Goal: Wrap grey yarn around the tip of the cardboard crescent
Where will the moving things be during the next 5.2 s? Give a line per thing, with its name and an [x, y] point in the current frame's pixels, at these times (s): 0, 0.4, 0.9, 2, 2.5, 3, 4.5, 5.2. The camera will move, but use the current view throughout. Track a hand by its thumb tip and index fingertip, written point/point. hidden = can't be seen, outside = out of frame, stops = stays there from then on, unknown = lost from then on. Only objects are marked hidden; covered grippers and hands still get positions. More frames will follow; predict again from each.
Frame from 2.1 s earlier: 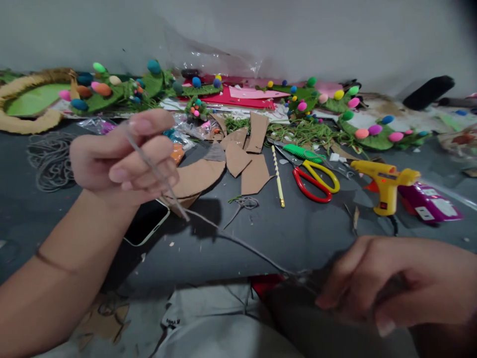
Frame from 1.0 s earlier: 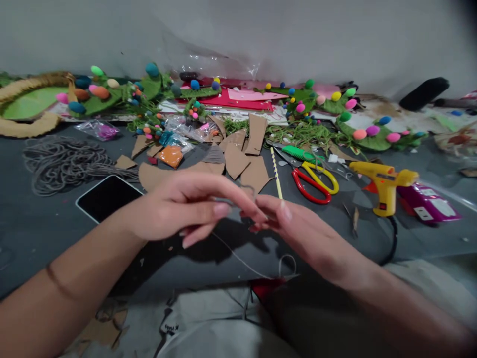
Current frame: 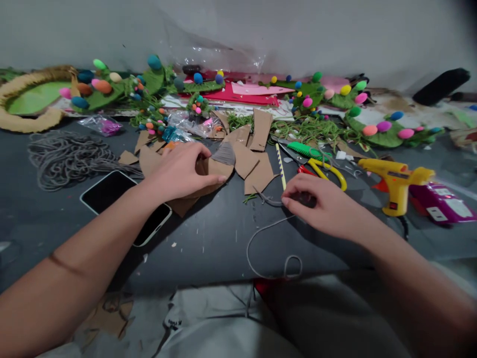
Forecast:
cardboard crescent with yarn-wrapped tip: [195, 187] [198, 185] [205, 192] [203, 198] [211, 200] [216, 202] [217, 243] [220, 239]
loose strand of grey yarn: [252, 237] [252, 236] [252, 235] [250, 236] [252, 236] [252, 236] [267, 233] [261, 224]
left hand: [225, 177]/[209, 158] [223, 175]/[215, 157] [225, 174]/[226, 162] [256, 191]/[242, 173] [254, 184]/[242, 178] [248, 177]/[231, 184] [258, 237]/[266, 162] [263, 247]/[279, 157]
right hand: [285, 202]/[285, 203] [265, 198]/[265, 196] [274, 185]/[272, 185] [265, 184]/[265, 180] [261, 193]/[261, 189] [263, 193]/[263, 193] [256, 210]/[264, 224] [263, 216]/[260, 223]

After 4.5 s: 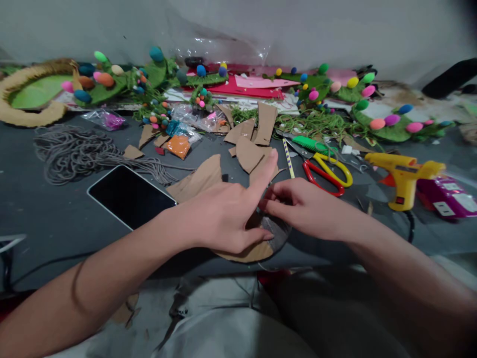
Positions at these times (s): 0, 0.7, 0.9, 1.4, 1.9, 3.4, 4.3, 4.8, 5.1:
cardboard crescent with yarn-wrapped tip: [227, 234] [230, 230] [230, 231] [235, 238] [228, 229] [234, 211] [244, 205] [242, 205] [241, 203]
loose strand of grey yarn: [273, 227] [268, 218] [271, 213] [272, 231] [278, 233] [263, 237] stops
left hand: [264, 231]/[273, 155] [270, 239]/[288, 149] [273, 242]/[290, 150] [278, 256]/[298, 161] [275, 233]/[285, 142] [261, 187]/[258, 169] [253, 231]/[275, 171] [251, 228]/[278, 169] [248, 225]/[273, 166]
right hand: [262, 204]/[270, 217] [270, 209]/[266, 217] [269, 209]/[267, 215] [266, 218]/[262, 228] [263, 210]/[266, 225] [290, 218]/[279, 212] [295, 203]/[291, 204] [299, 196]/[290, 204] [298, 193]/[292, 204]

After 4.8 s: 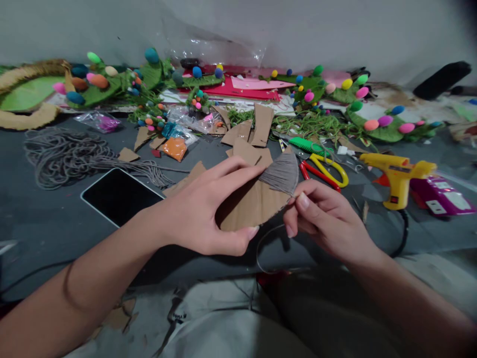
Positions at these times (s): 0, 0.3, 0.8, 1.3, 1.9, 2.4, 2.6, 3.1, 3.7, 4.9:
cardboard crescent with yarn-wrapped tip: [240, 207] [239, 206] [249, 197] [245, 193] [242, 190] [243, 200] [241, 212] [285, 141] [225, 135] [226, 130]
loose strand of grey yarn: [264, 236] [263, 236] [266, 235] [270, 233] [273, 228] [283, 234] [277, 228] [272, 233] [286, 237] [282, 235]
left hand: [249, 230]/[275, 170] [246, 227]/[270, 167] [254, 228]/[292, 171] unknown
right hand: [297, 197]/[288, 206] [296, 194]/[290, 206] [288, 190]/[281, 199] [278, 174]/[271, 183] [268, 182]/[267, 188] [276, 189]/[269, 190] [275, 185]/[272, 197] [280, 176]/[280, 195] [271, 180]/[266, 193] [283, 183]/[265, 188]

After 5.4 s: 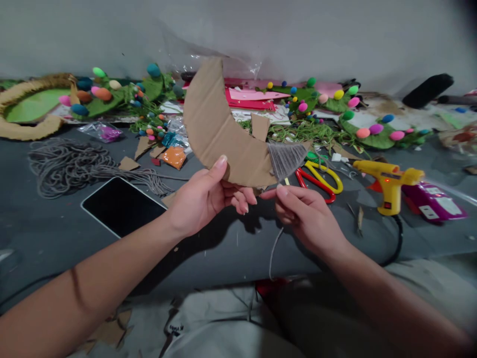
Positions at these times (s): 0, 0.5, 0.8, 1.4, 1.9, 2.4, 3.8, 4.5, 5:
cardboard crescent with yarn-wrapped tip: [222, 141] [240, 164] [251, 197] [242, 160] [226, 134] [218, 140] [245, 165] [218, 141] [228, 151]
loose strand of grey yarn: [277, 240] [283, 239] [272, 229] [295, 244] [288, 241] [287, 243] [300, 245] [293, 252] [291, 253]
left hand: [230, 155]/[253, 185] [245, 182]/[233, 203] [250, 214]/[233, 223] [245, 195]/[230, 214] [249, 183]/[250, 197] [243, 169]/[251, 181] [246, 200]/[236, 218] [240, 174]/[242, 189] [240, 172]/[237, 191]
right hand: [278, 189]/[265, 201] [269, 220]/[273, 213] [271, 238]/[267, 234] [267, 198]/[264, 206] [269, 191]/[259, 200] [269, 194]/[257, 201] [272, 195]/[270, 211] [262, 205]/[254, 217] [263, 211]/[260, 222]

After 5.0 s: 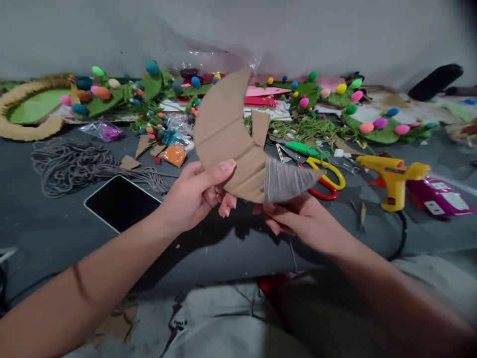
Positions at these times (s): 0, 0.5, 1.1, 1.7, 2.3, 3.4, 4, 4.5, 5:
cardboard crescent with yarn-wrapped tip: [227, 147] [248, 181] [229, 140] [217, 136] [240, 168] [228, 133] [219, 142] [251, 177] [235, 143]
loose strand of grey yarn: [292, 249] [300, 239] [298, 246] [292, 246] [293, 246] [289, 248] [288, 247] [290, 252] [301, 245]
left hand: [239, 169]/[237, 188] [254, 204]/[241, 224] [247, 178]/[244, 196] [240, 167]/[245, 180] [246, 195]/[246, 208] [247, 178]/[249, 194] [240, 167]/[243, 183] [255, 204]/[247, 220] [248, 183]/[245, 204]
right hand: [263, 208]/[261, 218] [271, 194]/[283, 208] [265, 197]/[263, 211] [264, 197]/[257, 211] [271, 199]/[277, 212] [262, 198]/[257, 213] [264, 201]/[256, 213] [274, 190]/[288, 208] [274, 191]/[270, 208]

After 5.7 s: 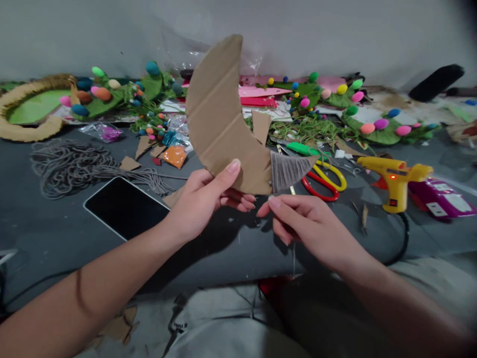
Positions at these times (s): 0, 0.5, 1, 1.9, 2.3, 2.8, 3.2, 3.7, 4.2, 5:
cardboard crescent with yarn-wrapped tip: [221, 132] [220, 134] [248, 172] [238, 144] [223, 127] [221, 138] [254, 180] [254, 178] [245, 141] [216, 153]
loose strand of grey yarn: [294, 249] [292, 248] [298, 247] [269, 196] [271, 197] [270, 200] [274, 203] [279, 207] [280, 185] [284, 184]
left hand: [241, 166]/[253, 181] [242, 164]/[249, 188] [256, 198]/[252, 219] [252, 184]/[255, 205] [250, 178]/[255, 198] [244, 167]/[239, 195] [256, 202]/[251, 225] [259, 205]/[245, 226] [256, 192]/[253, 213] [266, 209]/[274, 206]
right hand: [267, 198]/[258, 217] [268, 199]/[258, 218] [277, 209]/[279, 215] [263, 206]/[262, 225] [263, 207]/[265, 229] [269, 212]/[260, 226] unknown

